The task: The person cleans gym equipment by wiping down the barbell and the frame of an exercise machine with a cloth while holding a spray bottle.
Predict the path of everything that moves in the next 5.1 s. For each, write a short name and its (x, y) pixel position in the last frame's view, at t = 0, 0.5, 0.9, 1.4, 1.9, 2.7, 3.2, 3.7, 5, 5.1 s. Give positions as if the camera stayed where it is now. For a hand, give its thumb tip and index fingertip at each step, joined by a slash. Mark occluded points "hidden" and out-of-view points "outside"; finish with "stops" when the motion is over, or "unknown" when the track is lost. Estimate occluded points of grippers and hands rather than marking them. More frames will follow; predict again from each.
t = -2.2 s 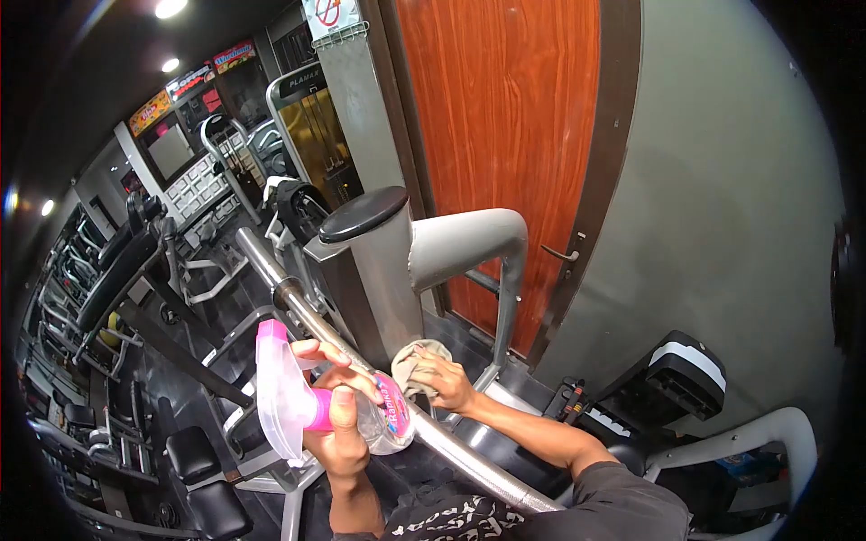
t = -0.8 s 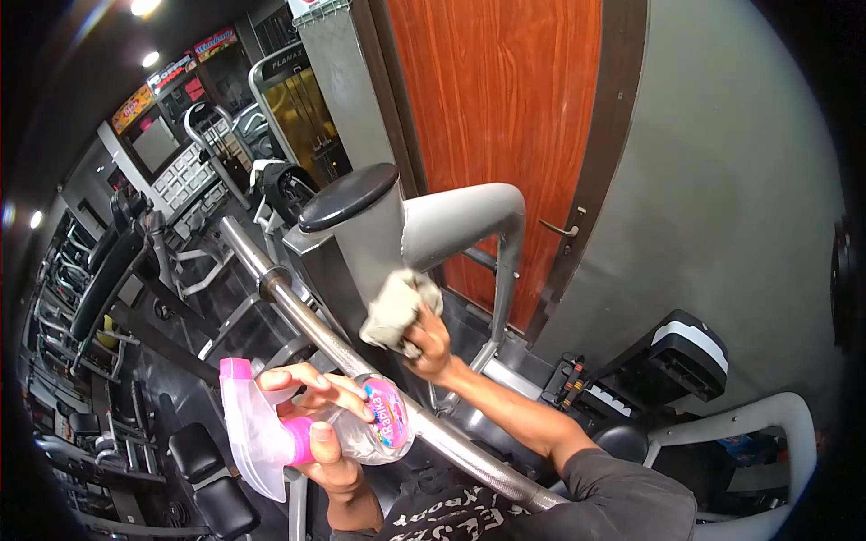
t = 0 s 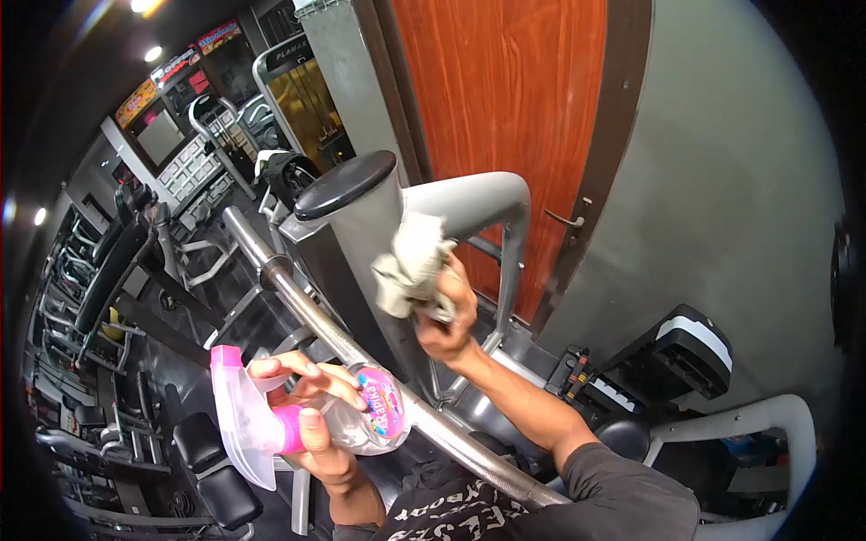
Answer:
clear spray bottle with pink nozzle: (311, 422) (357, 372) (392, 311) (390, 318) (456, 273) (384, 337) (385, 336) (380, 337) (383, 344) (384, 343)
beige cleaning cloth: (413, 268) (419, 351) (461, 322) (476, 313) (485, 314) (418, 146) (499, 164) (476, 167) (481, 163) (488, 161)
left hand: (306, 406)/(266, 346) (354, 336)/(323, 281) (417, 256)/(408, 232) (453, 281)/(434, 269) (520, 228)/(506, 222) (413, 315)/(378, 273) (419, 330)/(388, 291) (417, 324)/(391, 293) (416, 332)/(393, 304) (416, 332)/(394, 303)
right hand: (417, 301)/(417, 274) (430, 365)/(418, 347) (468, 330)/(470, 311) (484, 316)/(484, 301) (494, 311)/(494, 298) (449, 182)/(445, 143) (516, 172)/(500, 157) (497, 170)/(477, 157) (480, 174)/(491, 161) (491, 165)/(497, 151)

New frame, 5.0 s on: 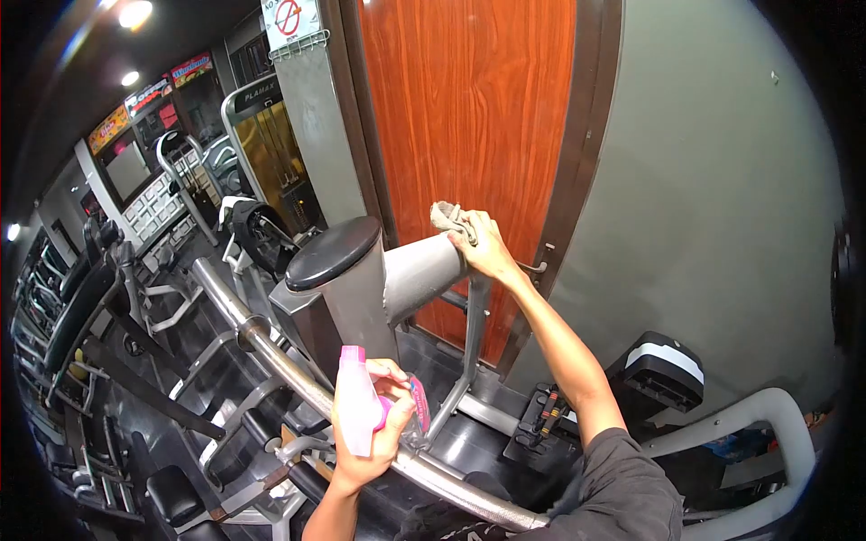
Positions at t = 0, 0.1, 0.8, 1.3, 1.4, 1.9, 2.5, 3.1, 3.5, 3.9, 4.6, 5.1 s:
beige cleaning cloth: (452, 220) (458, 218) (443, 224) (469, 219) (461, 219) (420, 258) (383, 299) (399, 276) (410, 338) (411, 344) (417, 343) (452, 300)
left hand: (411, 395)/(387, 369) (411, 394)/(387, 369) (411, 396)/(388, 368) (410, 395)/(387, 366) (410, 394)/(388, 365) (404, 395)/(379, 368) (398, 395)/(369, 370) stops
right hand: (452, 232)/(461, 217) (462, 223)/(467, 208) (441, 225)/(448, 216) (464, 215)/(473, 215) (456, 219)/(464, 216) (420, 268)/(431, 251) (372, 320)/(373, 297) (394, 295)/(397, 258) (398, 345)/(401, 325) (402, 349)/(406, 330) (420, 315)/(412, 322) (463, 278)/(451, 272)

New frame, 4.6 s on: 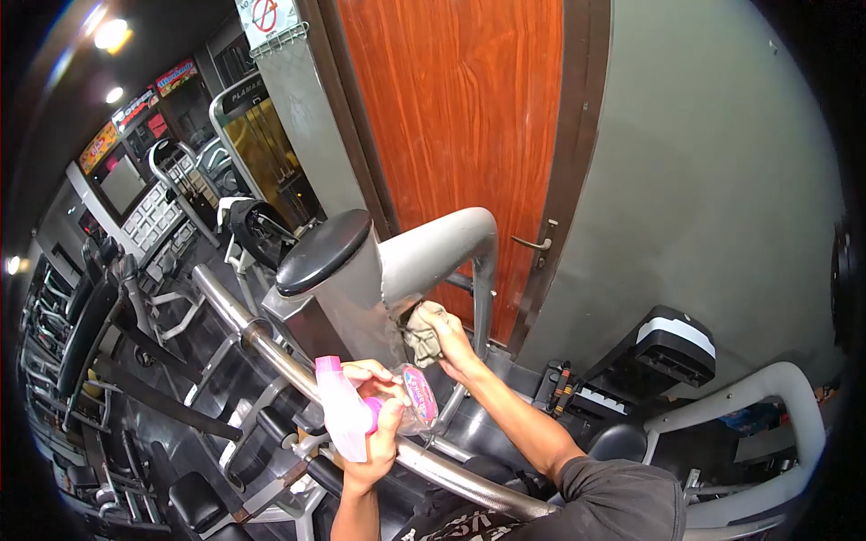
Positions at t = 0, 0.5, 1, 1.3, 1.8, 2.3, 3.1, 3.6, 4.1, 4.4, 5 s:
beige cleaning cloth: (422, 333) (456, 284) (467, 270) (445, 298) (479, 277) (432, 269) (442, 298) (426, 324) (404, 281) (490, 228) (484, 236)
right hand: (423, 304)/(416, 312) (466, 261)/(453, 255) (478, 258)/(472, 250) (456, 281)/(448, 278) (467, 298)/(470, 271) (437, 292)/(426, 260) (443, 296)/(450, 284) (443, 308)/(420, 306) (401, 308)/(399, 283) (483, 237)/(489, 223) (471, 250)/(477, 234)

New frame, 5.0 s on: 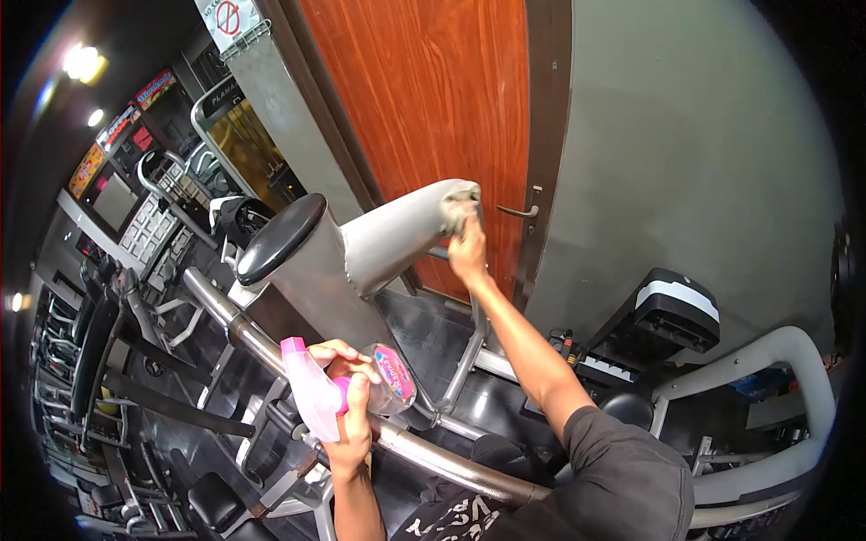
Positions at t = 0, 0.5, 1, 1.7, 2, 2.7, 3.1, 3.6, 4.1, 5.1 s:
clear spray bottle with pink nozzle: (348, 390) (354, 389) (355, 389) (351, 388) (343, 388) (354, 390) (360, 380) (362, 378) (360, 381) (350, 379)
beige cleaning cloth: (460, 207) (389, 208) (364, 222) (419, 177) (423, 175) (441, 176) (485, 255) (478, 212) (462, 235) (417, 289)
left hand: (366, 370)/(332, 348) (374, 373)/(342, 346) (379, 372)/(347, 346) (377, 370)/(348, 346) (384, 376)/(353, 345) (393, 398)/(362, 356) (384, 393)/(351, 357) (375, 387)/(343, 357) stops
right hand: (448, 223)/(453, 206) (415, 228)/(391, 201) (382, 233)/(364, 208) (424, 180)/(419, 172) (426, 177)/(431, 166) (450, 188)/(442, 171) (484, 241)/(485, 241) (471, 227)/(478, 215) (458, 233)/(467, 228) (419, 288)/(419, 269)

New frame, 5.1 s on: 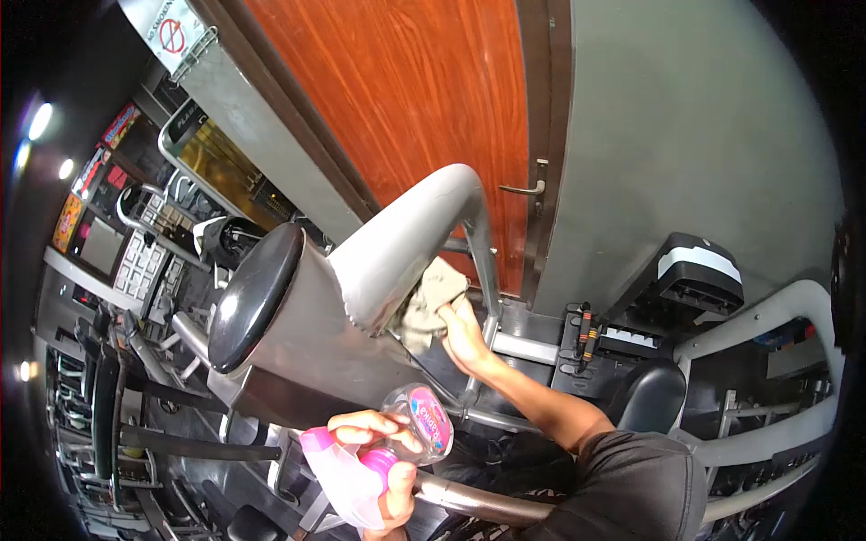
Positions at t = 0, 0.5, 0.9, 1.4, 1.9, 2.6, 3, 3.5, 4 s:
clear spray bottle with pink nozzle: (382, 456) (372, 465) (373, 470) (382, 469) (388, 468) (393, 467) (393, 464) (373, 474) outside
beige cleaning cloth: (430, 300) (403, 312) (377, 343) (377, 338) (462, 163) (462, 154) (470, 256) (445, 301) (355, 347)
left hand: (413, 461)/(359, 427) (403, 459)/(351, 424) (407, 465)/(353, 429) (413, 463)/(360, 430) (425, 454)/(376, 433) (431, 459)/(380, 440) (431, 457)/(384, 442) (409, 465)/(347, 428) outside/(226, 485)
right hand: (433, 299)/(429, 276) (398, 337)/(386, 299) (368, 341)/(364, 318) (380, 329)/(370, 313) (459, 168)/(464, 149) (465, 162)/(463, 156) (481, 226)/(469, 231) (453, 261)/(432, 260) (371, 372)/(356, 357)

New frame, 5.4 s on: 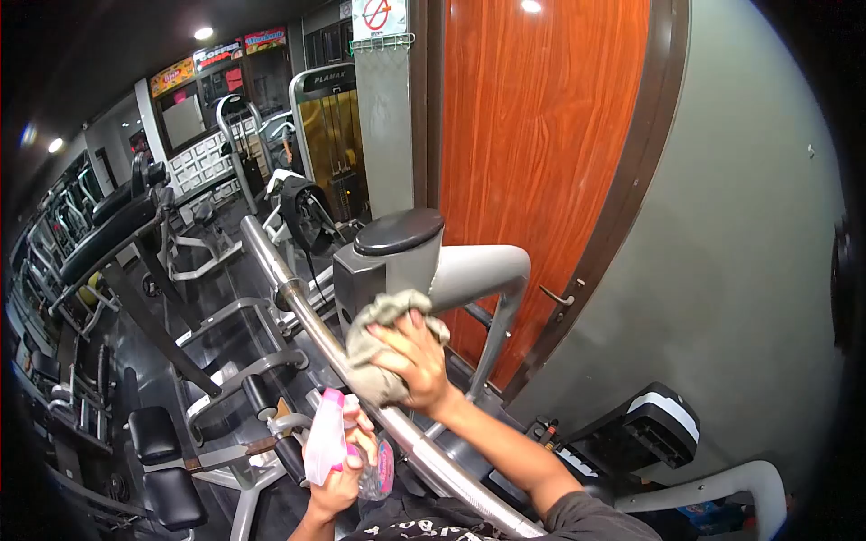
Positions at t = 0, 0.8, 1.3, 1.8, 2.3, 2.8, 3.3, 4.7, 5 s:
clear spray bottle with pink nozzle: (352, 453) (361, 435) (358, 431) (311, 433) (303, 430) (337, 406) (340, 404) (293, 452) (283, 464)
beige cleaning cloth: (386, 345) (409, 371) (393, 266) (443, 345) (402, 374) (387, 306) (469, 306) (448, 341) (382, 345)
left hand: (360, 454)/(351, 399) (382, 432)/(371, 390) (376, 431)/(370, 391) (318, 453)/(313, 377) (328, 432)/(260, 345) (364, 419)/(305, 319) (362, 415)/(305, 326) (299, 461)/(260, 389) (290, 460)/(263, 405)
right hand: (374, 372)/(375, 351) (399, 384)/(403, 366) (401, 300)/(396, 262) (417, 354)/(451, 326) (399, 388)/(391, 373) (387, 324)/(384, 296) (444, 303)/(468, 277) (417, 346)/(437, 320) (390, 348)/(371, 339)

